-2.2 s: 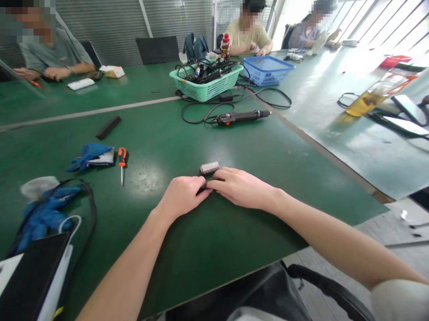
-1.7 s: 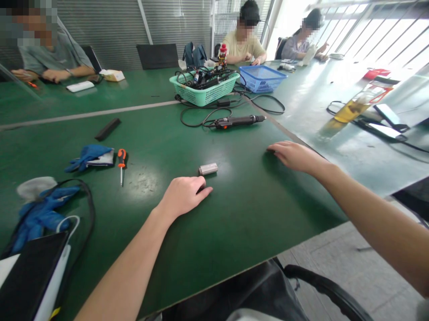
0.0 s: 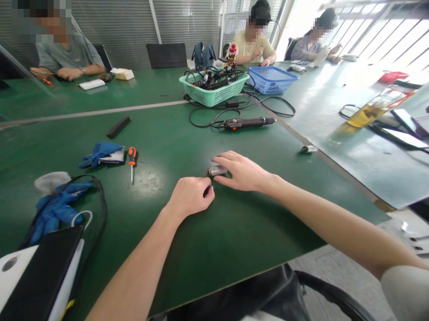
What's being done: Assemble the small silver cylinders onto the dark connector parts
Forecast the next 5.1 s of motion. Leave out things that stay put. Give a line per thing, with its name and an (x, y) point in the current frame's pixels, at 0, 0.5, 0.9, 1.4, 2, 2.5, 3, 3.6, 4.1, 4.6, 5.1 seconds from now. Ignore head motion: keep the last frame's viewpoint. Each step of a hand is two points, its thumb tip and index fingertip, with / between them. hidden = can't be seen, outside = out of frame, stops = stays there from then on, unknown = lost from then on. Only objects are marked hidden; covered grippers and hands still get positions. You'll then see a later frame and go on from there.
thicker silver cylinder: (217, 170) (218, 181) (220, 184) stops
left hand: (210, 188)/(205, 193) (208, 186)/(206, 183) (210, 186)/(208, 185) stops
right hand: (217, 178)/(210, 162) (219, 186)/(211, 178) (217, 189)/(212, 180) (218, 189)/(213, 182) stops

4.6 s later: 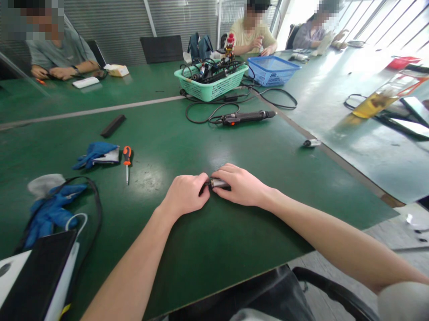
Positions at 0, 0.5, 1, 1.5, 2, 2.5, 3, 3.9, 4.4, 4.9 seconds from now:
small silver cylinder with dark end: (311, 143) (311, 143) (311, 143) (311, 143) (311, 143) hidden hidden (212, 176) (219, 182) (223, 186)
thicker silver cylinder: (219, 183) (219, 183) (219, 183) (225, 162) (289, 131) (299, 137) (226, 164) (212, 166) stops
dark connector part: (203, 187) (203, 187) (204, 187) (205, 187) (204, 186) (205, 188) (200, 186) (199, 179) (200, 181) (201, 183)
left hand: (206, 187)/(204, 187) (206, 187)/(205, 187) (207, 186)/(206, 186) (211, 187)/(206, 185) (210, 187)/(207, 185) (210, 188)/(206, 186) (202, 186)/(202, 185) (200, 180)/(202, 168) (202, 182)/(205, 167) (203, 184)/(207, 168)
right hand: (217, 189)/(211, 182) (216, 189)/(212, 182) (216, 190)/(212, 179) (230, 168)/(220, 167) (291, 134)/(285, 131) (300, 142)/(294, 138) (230, 169)/(221, 166) (219, 181)/(212, 176) (220, 186)/(212, 180) (222, 189)/(214, 182)

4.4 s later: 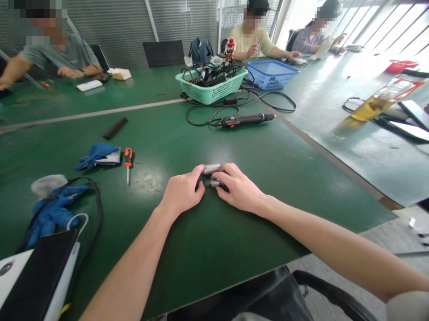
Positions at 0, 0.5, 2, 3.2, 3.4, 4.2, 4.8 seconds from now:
dark connector part: (199, 182) (200, 184) (203, 191) stops
left hand: (201, 183)/(204, 168) (202, 185)/(206, 169) (208, 190)/(206, 191) stops
right hand: (219, 187)/(211, 181) (220, 190)/(212, 183) (217, 188)/(209, 172) (216, 191)/(210, 185) stops

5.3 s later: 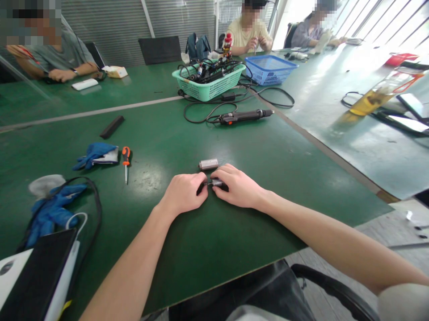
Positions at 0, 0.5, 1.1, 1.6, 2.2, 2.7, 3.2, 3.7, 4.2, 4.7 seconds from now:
small silver cylinder with dark end: (217, 182) (217, 182) (217, 182) (218, 182) (217, 183) (229, 173) (299, 142) (302, 138) stops
thicker silver cylinder: (208, 164) (208, 164) (208, 164) (208, 164) (208, 164) (208, 164) (208, 164) (208, 164) (215, 181) (217, 179)
right hand: (216, 188)/(212, 183) (216, 187)/(211, 180) (216, 187)/(210, 181) (216, 187)/(210, 182) (217, 189)/(208, 183) (235, 177)/(226, 176) (300, 145)/(293, 141) (209, 171)/(202, 156) (213, 186)/(209, 180) (214, 185)/(209, 176)

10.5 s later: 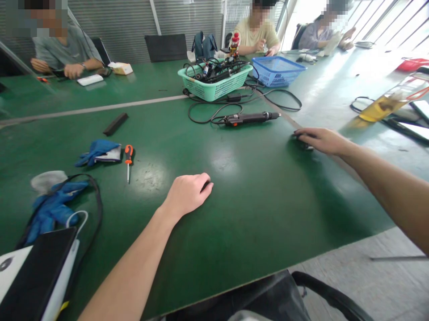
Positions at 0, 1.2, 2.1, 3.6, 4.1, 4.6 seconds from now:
small silver cylinder with dark end: (309, 146) (218, 176) (231, 185) stops
thicker silver cylinder: (299, 135) (216, 167) (221, 165) stops
left hand: (210, 185)/(207, 186) (201, 181)/(204, 174) (207, 181)/(212, 165) (214, 189)/(211, 190) stops
right hand: (298, 136)/(295, 135) (224, 169)/(213, 164) (227, 190)/(220, 184) (221, 191)/(216, 184) stops

